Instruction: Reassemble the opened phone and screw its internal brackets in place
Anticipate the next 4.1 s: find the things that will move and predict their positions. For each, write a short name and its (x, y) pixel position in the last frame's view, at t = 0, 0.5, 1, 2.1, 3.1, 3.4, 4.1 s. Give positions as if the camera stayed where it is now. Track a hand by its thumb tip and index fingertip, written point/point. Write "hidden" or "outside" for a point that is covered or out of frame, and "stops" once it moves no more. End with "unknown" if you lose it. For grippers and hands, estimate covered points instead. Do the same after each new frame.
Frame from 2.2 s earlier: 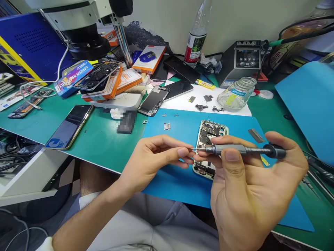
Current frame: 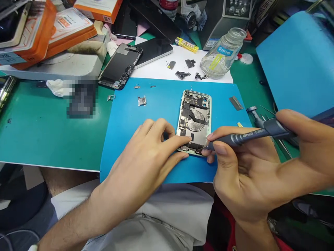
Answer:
gray precision screwdriver: (245, 136) hidden hidden (246, 98) (237, 107) (229, 107) (229, 108)
left hand: (183, 151)/(190, 137) (185, 151)/(190, 138) (144, 121)/(146, 115) (186, 85)/(182, 104) (187, 99)/(181, 108) (189, 103)/(183, 110) (189, 104)/(182, 112)

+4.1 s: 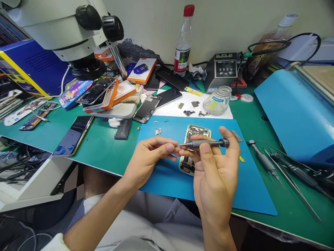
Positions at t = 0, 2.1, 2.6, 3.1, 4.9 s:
gray precision screwdriver: (204, 144) (231, 186) (233, 172) (236, 176) hidden
left hand: (178, 141)/(177, 144) (186, 174)/(191, 159) (193, 173)/(198, 163) (193, 172)/(200, 167) (194, 172)/(199, 167)
right hand: (203, 140)/(218, 127) (216, 179)/(226, 178) (221, 172)/(256, 159) (221, 176)/(257, 164) unknown

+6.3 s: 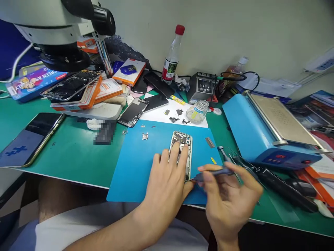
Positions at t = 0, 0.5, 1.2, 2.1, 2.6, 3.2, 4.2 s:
gray precision screwdriver: (214, 174) (204, 125) (183, 144) (181, 145) (179, 145) stops
opened light green phone chassis: (181, 155) (172, 165) (166, 167) stops
left hand: (189, 174)/(187, 147) (154, 179)/(162, 154) (165, 153)/(169, 149) (158, 155)/(168, 147) (158, 154)/(167, 148) (158, 157)/(168, 146) (159, 156)/(167, 145)
right hand: (208, 170)/(230, 161) (197, 122)/(207, 121) (178, 142)/(195, 129) (175, 142)/(191, 131) (175, 142)/(190, 130) (176, 144)/(189, 132) (176, 142)/(186, 130)

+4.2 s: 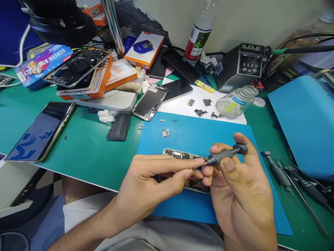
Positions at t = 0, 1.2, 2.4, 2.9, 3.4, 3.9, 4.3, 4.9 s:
gray precision screwdriver: (221, 156) (220, 155) (282, 168) (255, 158) (250, 161) (253, 166) (249, 164) (243, 158)
left hand: (194, 171)/(211, 160) (194, 171)/(209, 161) (191, 173)/(206, 170) (191, 171)/(200, 166) (191, 171)/(201, 167) unknown
right hand: (221, 153)/(232, 133) (220, 153)/(230, 133) (263, 160)/(324, 154) (234, 154)/(263, 140) (229, 155)/(253, 135) (239, 163)/(279, 151) (242, 164)/(284, 152) (225, 160)/(275, 143)

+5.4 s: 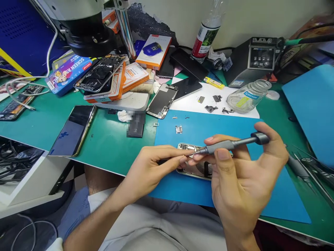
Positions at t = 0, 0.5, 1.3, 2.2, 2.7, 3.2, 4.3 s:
gray precision screwdriver: (228, 146) (221, 144) (260, 140) (220, 135) (216, 136) (217, 139) (316, 168)
left hand: (186, 156)/(196, 154) (186, 158)/(197, 157) (191, 164)/(193, 150) (192, 161)/(194, 151) (191, 161)/(194, 151) (190, 163)/(195, 154) (246, 114)/(234, 123)
right hand: (211, 148)/(253, 125) (202, 151)/(246, 123) (226, 143)/(280, 118) (208, 139)/(217, 111) (212, 142)/(225, 118) (216, 145)/(229, 125) (333, 167)/outside

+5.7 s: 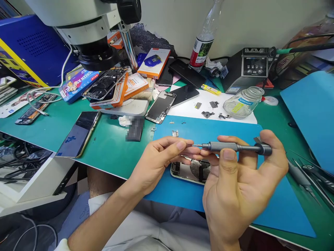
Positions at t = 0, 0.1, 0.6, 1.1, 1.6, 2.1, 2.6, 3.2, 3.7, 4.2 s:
gray precision screwdriver: (231, 147) (231, 147) (229, 147) (227, 146) (225, 147) (270, 171) (256, 168) (253, 172) (257, 174) (256, 173)
left hand: (188, 138)/(194, 143) (188, 138)/(194, 143) (191, 145)/(195, 144) (192, 147)/(196, 144) (198, 156)/(199, 144) (207, 176)/(212, 164) (204, 171)/(211, 163) (202, 177)/(203, 179) (173, 167)/(178, 161) (191, 167)/(190, 158)
right hand: (225, 145)/(264, 132) (225, 145)/(263, 132) (224, 145)/(256, 129) (226, 146)/(251, 128) (236, 148)/(249, 130) (246, 169)/(298, 155) (237, 169)/(273, 148) (250, 171)/(270, 161) (255, 172)/(281, 165) (248, 171)/(278, 161)

